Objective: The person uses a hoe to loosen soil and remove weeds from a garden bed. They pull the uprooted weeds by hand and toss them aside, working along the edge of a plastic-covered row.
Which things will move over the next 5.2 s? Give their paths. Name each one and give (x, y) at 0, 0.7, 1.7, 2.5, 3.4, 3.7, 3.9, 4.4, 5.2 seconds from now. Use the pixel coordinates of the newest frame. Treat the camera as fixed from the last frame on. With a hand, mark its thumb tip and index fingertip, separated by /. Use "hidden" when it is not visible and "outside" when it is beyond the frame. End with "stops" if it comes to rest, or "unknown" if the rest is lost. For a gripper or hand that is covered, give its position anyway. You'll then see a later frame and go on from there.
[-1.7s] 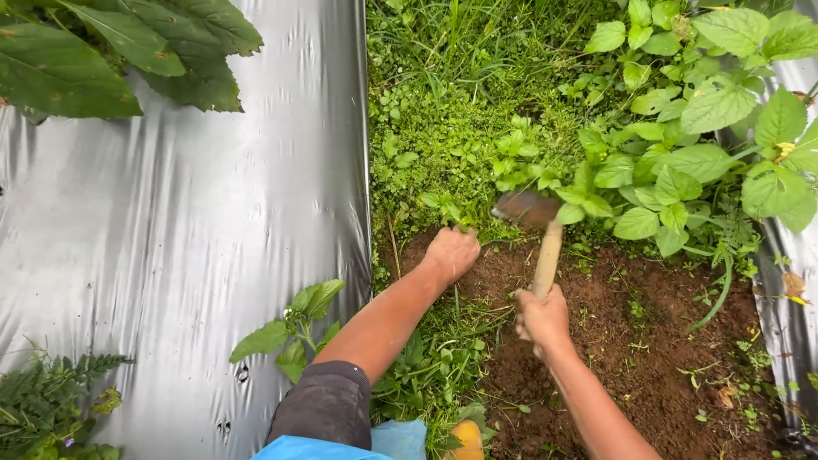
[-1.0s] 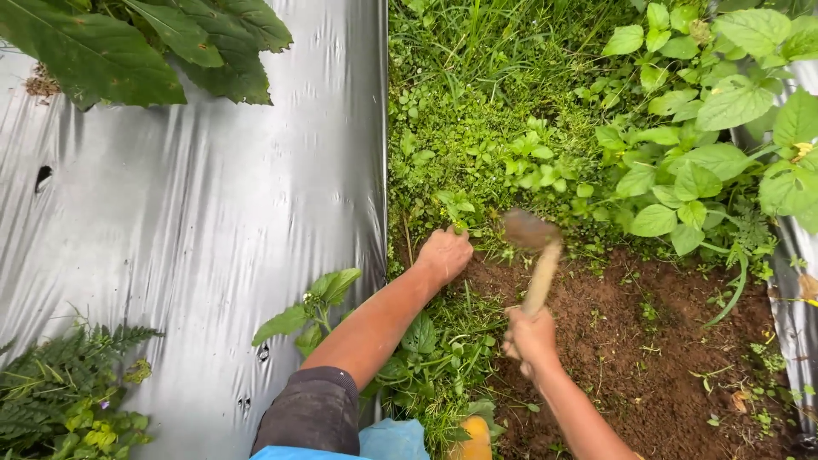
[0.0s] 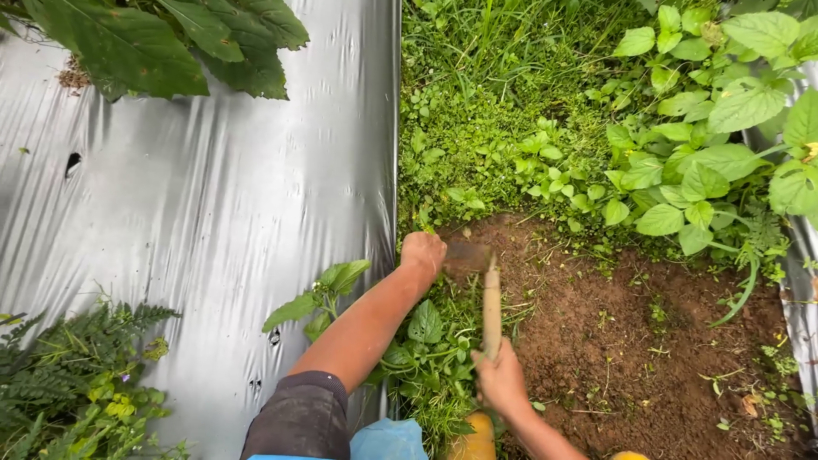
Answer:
hand hoe with wooden handle: (492, 290) (521, 233) (495, 273) (543, 236) (506, 222) (498, 219) (519, 212) (493, 221) (496, 217)
left hand: (426, 262)/(425, 264) (437, 261)/(436, 258) (443, 267)/(455, 254) (456, 280)/(458, 280) (442, 277)/(436, 252) (446, 278)/(434, 253) (447, 277)/(432, 255) (439, 264)/(435, 257) (434, 268)/(439, 262)
right hand: (474, 353)/(477, 348) (499, 283)/(503, 282) (487, 332)/(493, 319) (512, 282)/(510, 281) (495, 278)/(503, 271) (485, 275)/(491, 268) (491, 258)/(500, 255) (482, 274)/(487, 270) (475, 267)/(478, 265)

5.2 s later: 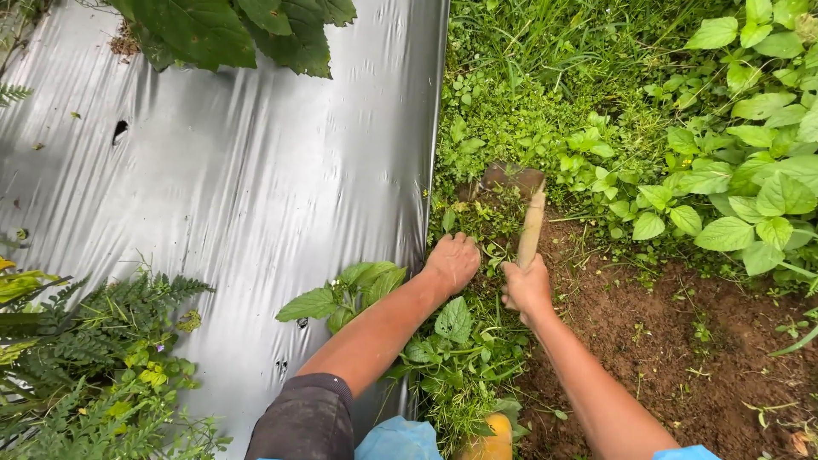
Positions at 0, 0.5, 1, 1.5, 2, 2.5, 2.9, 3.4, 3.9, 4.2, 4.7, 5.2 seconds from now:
hand hoe with wooden handle: (533, 216) (516, 279) (516, 282) (521, 238) (538, 225) (507, 242) (509, 291) (565, 249) (519, 319) (567, 295) (533, 342) (509, 332)
left hand: (463, 264)/(468, 258) (483, 265)/(526, 254) (479, 290)/(489, 259) (483, 291)/(478, 265) (487, 292)/(479, 266) (486, 288)/(478, 266) (481, 281)/(496, 269) (470, 288)/(483, 271) (486, 289)/(483, 263) (506, 295)/(504, 268) (508, 305)/(504, 285) (494, 290)/(487, 273)
right hand: (506, 266)/(509, 264) (510, 318)/(515, 307) (507, 342)/(511, 331) (508, 292)/(515, 285) (511, 279)/(518, 272) (507, 300)/(509, 294) (506, 354)/(511, 334) (533, 304)/(544, 302) (501, 388)/(507, 374) (531, 352)/(539, 351) (500, 393)/(503, 388) (492, 402)/(504, 395)

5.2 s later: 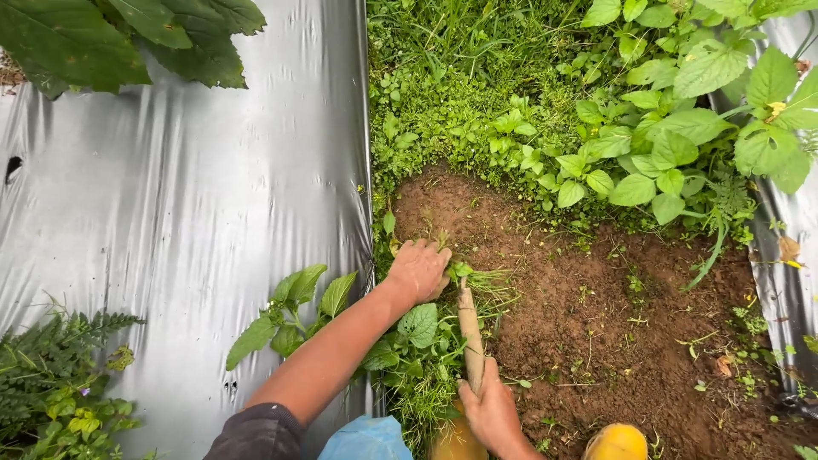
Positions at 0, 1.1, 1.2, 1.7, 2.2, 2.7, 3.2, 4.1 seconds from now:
hand hoe with wooden handle: (468, 314) (539, 238) (535, 248) (489, 276) (539, 208) (532, 214) (492, 250) (472, 286)
left hand: (448, 277)/(440, 261) (427, 279)/(421, 275) (429, 276)/(422, 274) (427, 278)/(421, 279) (430, 278)/(424, 276) (430, 277)/(424, 274) (429, 278)/(422, 277) (443, 281)/(438, 260)
right hand: (460, 385)/(471, 376) (512, 298)/(522, 297) (507, 302)/(515, 302) (472, 341)/(474, 334) (512, 268)/(524, 265) (507, 265)/(519, 265) (474, 304)/(483, 297) (456, 343)/(464, 332)

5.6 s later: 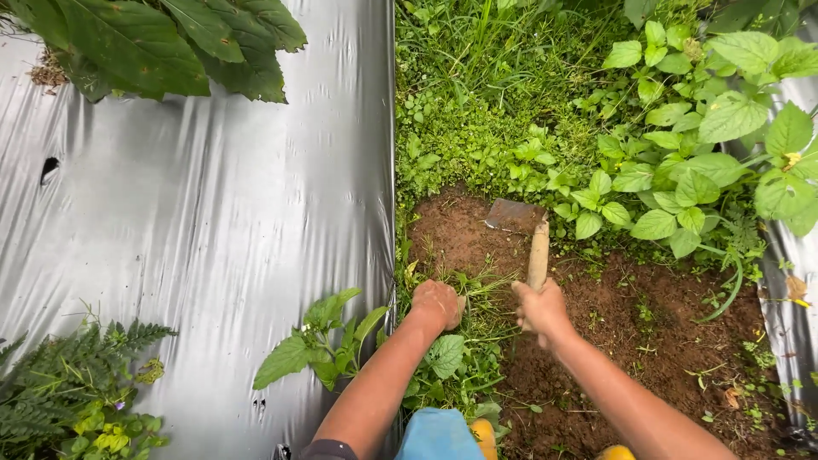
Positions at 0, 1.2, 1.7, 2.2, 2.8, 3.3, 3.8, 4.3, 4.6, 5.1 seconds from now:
hand hoe with wooden handle: (539, 243) (577, 163) (556, 176) (557, 173) (561, 183) (553, 216) (561, 204) (542, 247) (570, 211) (577, 182)
pile of uprooted weeds: (458, 345) (465, 330) stops
left hand: (454, 309)/(441, 307) (469, 232)/(467, 209) (469, 241)/(467, 214) (463, 246)/(465, 216) (483, 241)/(489, 212) (485, 246)/(514, 231) (483, 262)/(490, 238) (492, 258)/(510, 226) (480, 282)/(485, 265) (465, 273)/(459, 260)
right hand: (516, 291)/(525, 292) (556, 218)/(565, 225) (544, 222)/(554, 223) (544, 217)/(550, 217) (551, 233)/(556, 233) (548, 272)/(555, 267) (562, 261)/(564, 275) (546, 304)/(548, 301) (557, 261)/(561, 262) (559, 224)/(570, 225)

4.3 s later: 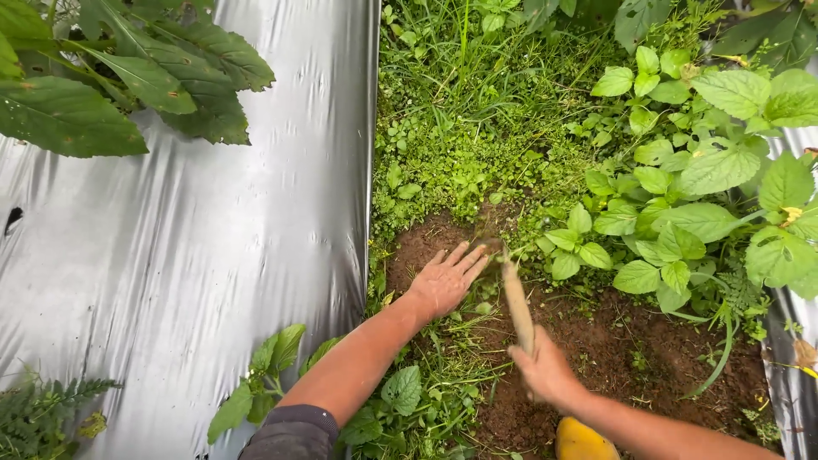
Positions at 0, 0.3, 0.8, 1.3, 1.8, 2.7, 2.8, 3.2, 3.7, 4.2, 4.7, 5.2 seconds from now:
hand hoe with wooden handle: (514, 287) (545, 249) (551, 221) (533, 213) (510, 220) (547, 226) (544, 223) (516, 234) (508, 267) (556, 241) (538, 268) (540, 268)
left hand: (464, 295)/(484, 261) (454, 316)/(461, 297) (439, 307)/(434, 293) (434, 311)/(434, 296) (433, 316)/(430, 303) (448, 319)/(447, 288) (444, 318)/(447, 285) (438, 313)/(440, 283) (444, 318)/(452, 285) (449, 333)/(454, 297) (448, 330)/(452, 296) (445, 326)/(453, 293)
right hand: (514, 350)/(518, 345) (530, 302)/(535, 302) (531, 265)/(544, 264) (514, 262)/(520, 259) (505, 274)/(509, 268) (532, 287)/(538, 289) (525, 272)/(539, 276) (517, 289)/(526, 283) (513, 330)/(520, 317) (538, 297)/(550, 295) (529, 328)/(537, 322) (528, 328)/(535, 322)

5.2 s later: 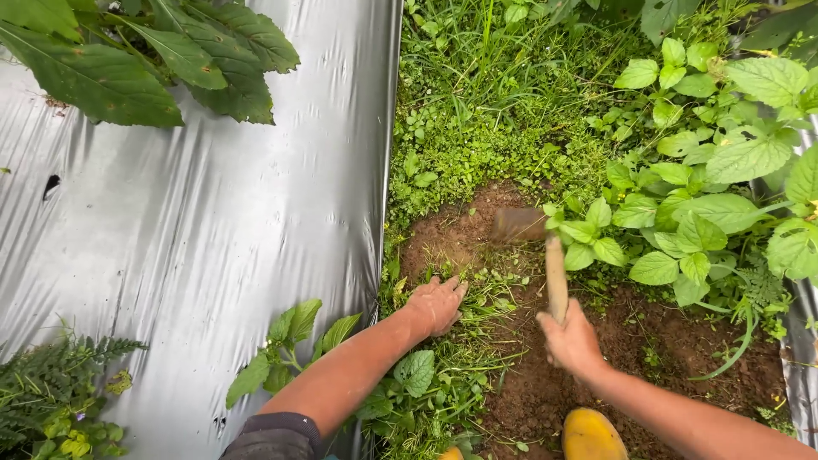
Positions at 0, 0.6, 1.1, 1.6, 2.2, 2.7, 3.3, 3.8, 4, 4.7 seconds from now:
hand hoe with wooden handle: (555, 258) (547, 233) (501, 291) (517, 230) (537, 190) (511, 201) (507, 234) (515, 199) (499, 200) (489, 199)
left hand: (457, 314)/(466, 282) (448, 312)/(457, 280) (450, 312)/(450, 285) (430, 304)/(425, 286) (424, 309)/(421, 299) (425, 307)/(422, 299) (423, 310)/(420, 300) stops
right hand: (541, 318)/(548, 313) (531, 282)/(539, 282) (511, 355)/(516, 337) (506, 283)/(513, 280) (518, 240)/(528, 237) (503, 253)/(510, 246) (503, 290)/(508, 284) (502, 250)/(513, 247) (491, 254)/(499, 250) (484, 251)/(492, 247)

